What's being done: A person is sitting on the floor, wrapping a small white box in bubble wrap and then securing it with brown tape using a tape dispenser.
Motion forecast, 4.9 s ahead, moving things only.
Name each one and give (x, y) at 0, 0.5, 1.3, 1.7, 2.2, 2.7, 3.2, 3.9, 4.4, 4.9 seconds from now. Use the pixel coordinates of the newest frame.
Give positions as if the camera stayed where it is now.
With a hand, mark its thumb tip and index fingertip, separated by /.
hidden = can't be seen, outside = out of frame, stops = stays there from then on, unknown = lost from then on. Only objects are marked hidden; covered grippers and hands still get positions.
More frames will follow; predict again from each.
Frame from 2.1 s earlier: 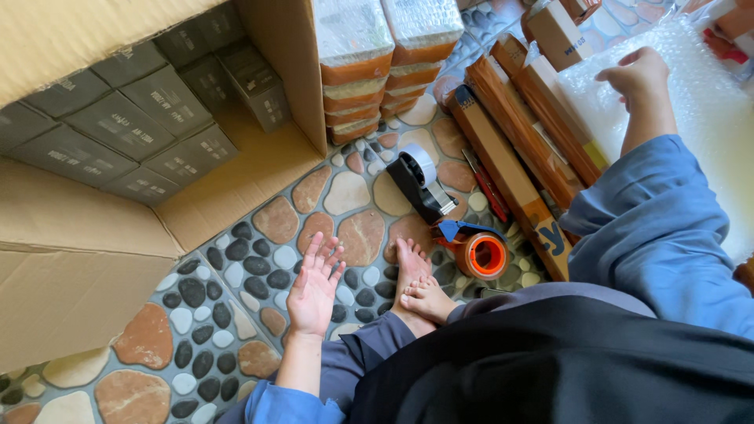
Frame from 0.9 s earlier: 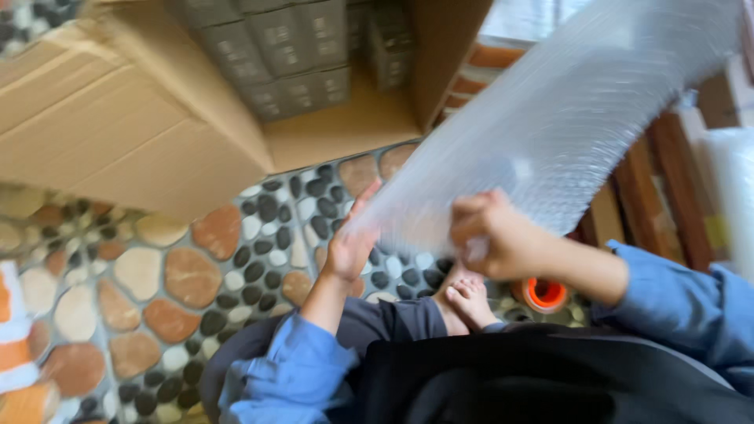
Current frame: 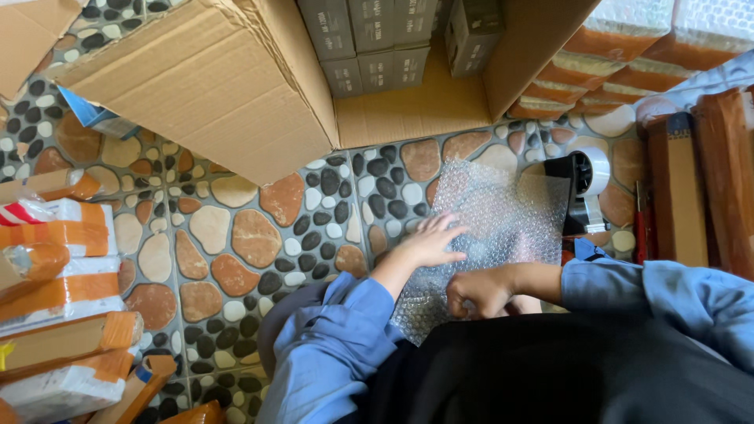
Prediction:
clear bubble wrap sheet: (489, 241) (451, 223) (456, 218) (457, 220) (455, 224) (452, 236) (450, 229) (450, 229) (450, 229) (453, 224)
small white product box: (472, 38) (472, 38) (480, 41) (481, 93) (455, 121) (453, 174) (448, 179) (446, 175) (446, 175) (466, 223)
left hand: (463, 263)/(466, 237) (426, 251)/(414, 209) (430, 239)/(415, 204) (430, 236)/(413, 203) (428, 214)/(410, 182) (432, 226)/(412, 178) (438, 218)/(409, 181) (431, 213)/(407, 179) (431, 213)/(408, 178) (450, 277)/(438, 226)
right hand: (476, 328)/(479, 322) (467, 303)/(463, 283) (457, 102)/(471, 63) (469, 96)/(490, 63) (467, 149)/(461, 103) (451, 212)/(454, 188) (458, 205)/(475, 173) (459, 203)/(478, 174) (458, 202)/(476, 174) (462, 324)/(456, 274)

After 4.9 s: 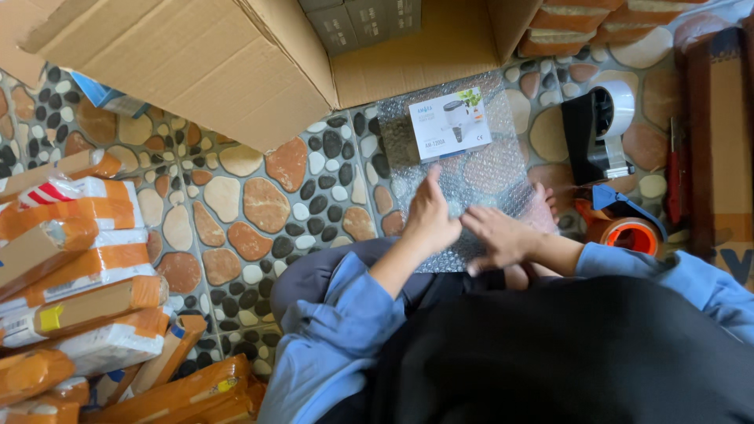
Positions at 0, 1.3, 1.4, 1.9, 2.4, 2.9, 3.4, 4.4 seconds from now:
clear bubble wrap sheet: (457, 174) (471, 168) (467, 167) (465, 178) (473, 169) (465, 136) (466, 153) (463, 161)
small white product box: (450, 124) (450, 124) (450, 124) (450, 124) (469, 168) (471, 139) (474, 155) (468, 163)
left hand: (452, 228)/(438, 177) (436, 136)/(429, 147) (429, 138)/(431, 144) (447, 153)/(442, 152) (441, 148)/(443, 132) (450, 118)/(443, 117) (451, 148)/(447, 143) (452, 157)/(449, 155)
right hand: (468, 275)/(462, 226) (480, 128)/(477, 134) (471, 130)/(466, 133) (455, 145)/(457, 136) (439, 163)/(453, 152) (443, 172)/(445, 141) (454, 199)/(444, 163) (455, 201)/(459, 169)

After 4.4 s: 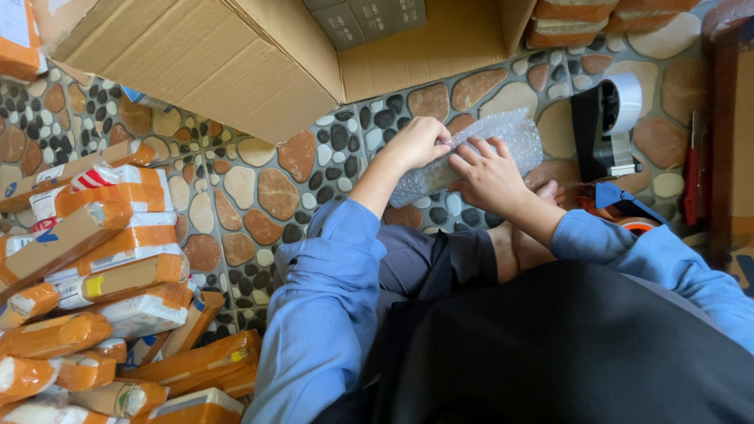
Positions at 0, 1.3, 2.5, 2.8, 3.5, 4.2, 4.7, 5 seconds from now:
small white product box: (462, 163) (469, 161) (466, 163) (460, 162) (458, 165) (448, 163) (472, 162) (477, 168)
black desk tape dispenser with clear tape: (606, 127) (610, 121) (604, 101) stops
left hand: (450, 155)/(449, 153) (446, 178)/(458, 167) (461, 187)/(462, 180) (458, 187)/(462, 181) (455, 189)/(453, 167) (346, 178)/(345, 161) (471, 190)/(467, 167) (481, 179)/(468, 174)
right hand: (452, 199)/(455, 168) (591, 175)/(639, 145) (596, 156)/(593, 164) (552, 164)/(551, 154) (465, 184)/(480, 178) (439, 203)/(447, 128) (496, 187)/(497, 139) (493, 170)/(496, 164)

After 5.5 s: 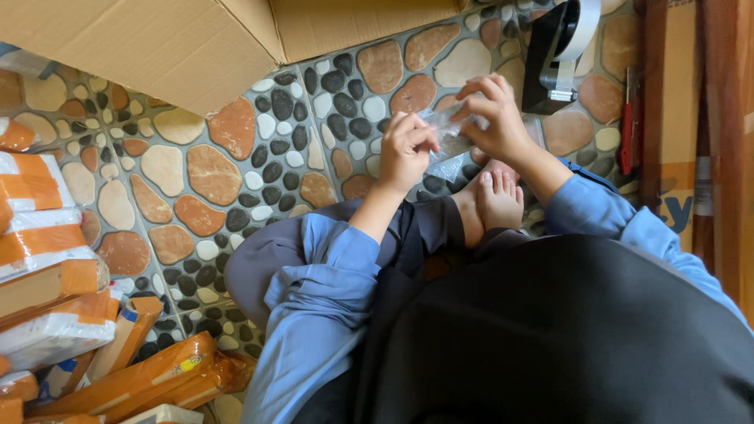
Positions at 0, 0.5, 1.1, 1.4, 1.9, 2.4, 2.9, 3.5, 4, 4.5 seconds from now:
clear bubble wrap sheet: (448, 135) (443, 134) (444, 134) (445, 136) (441, 136) (440, 134) (457, 132) (450, 108) (454, 114) (436, 108)
small white product box: (448, 139) (444, 137) (444, 135) (445, 137) (441, 137) (440, 135) (461, 145) (449, 116) (452, 122) (435, 117)
left hand: (430, 139)/(437, 154) (451, 146)/(459, 142) (447, 151)/(458, 143) (446, 151)/(460, 145) (450, 155)/(447, 164) (443, 160)/(418, 131) (456, 178)/(432, 144) (433, 168)/(429, 139) (432, 166)/(432, 145) (435, 159)/(426, 134)
right hand: (455, 129)/(457, 126) (507, 124)/(504, 99) (566, 117)/(569, 120) (533, 117)/(531, 120) (448, 141)/(479, 155) (456, 159)/(486, 158) (483, 159)/(484, 118) (473, 154)/(486, 101) (530, 99)/(531, 76) (457, 151)/(462, 108)

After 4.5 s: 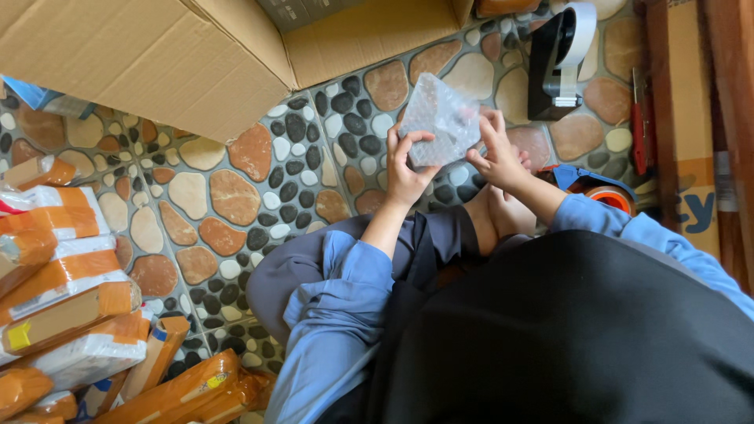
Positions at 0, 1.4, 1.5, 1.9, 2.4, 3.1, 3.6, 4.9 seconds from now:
clear bubble wrap sheet: (439, 121) (445, 145) (451, 143) (448, 144) (448, 144) (444, 141) (446, 140) (429, 130)
small white product box: (439, 130) (445, 147) (451, 144) (448, 144) (448, 144) (444, 141) (446, 140) (429, 130)
orange and blue handheld tape dispenser: (591, 190) (591, 190) (591, 190) (591, 190) (591, 190) (591, 190) (591, 190) (493, 155)
left hand: (443, 170)/(431, 146) (435, 157)/(433, 167) (440, 164)/(441, 149) (455, 168)/(458, 155) (460, 174)/(458, 153) (459, 170)/(450, 174) (454, 167)/(437, 162) (481, 209)/(476, 117)
right hand: (463, 160)/(465, 120) (448, 166)/(456, 148) (455, 156)/(461, 155) (525, 108)/(525, 101) (570, 102)/(575, 112) (446, 155)/(471, 164) (472, 167)/(496, 162) (512, 193)/(472, 143)

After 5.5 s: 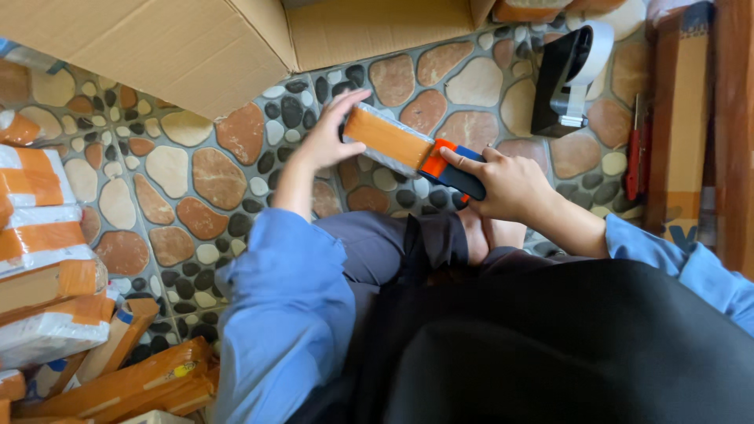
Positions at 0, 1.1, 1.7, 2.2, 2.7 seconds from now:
clear bubble wrap sheet: (386, 140) (392, 138) (354, 127) (357, 134) (359, 130)
small white product box: (386, 140) (392, 138) (354, 127) (357, 134) (359, 130)
orange and blue handheld tape dispenser: (455, 170) (411, 161) (406, 170) (413, 179) (398, 169)
left hand: (375, 162)/(379, 107) (404, 178)/(411, 125) (405, 159)/(418, 139) (341, 151)/(350, 106) (339, 148)/(347, 102)
right hand: (474, 209)/(443, 159) (458, 202)/(434, 143) (453, 202)/(434, 148) (464, 210)/(439, 160) (439, 197)/(419, 151)

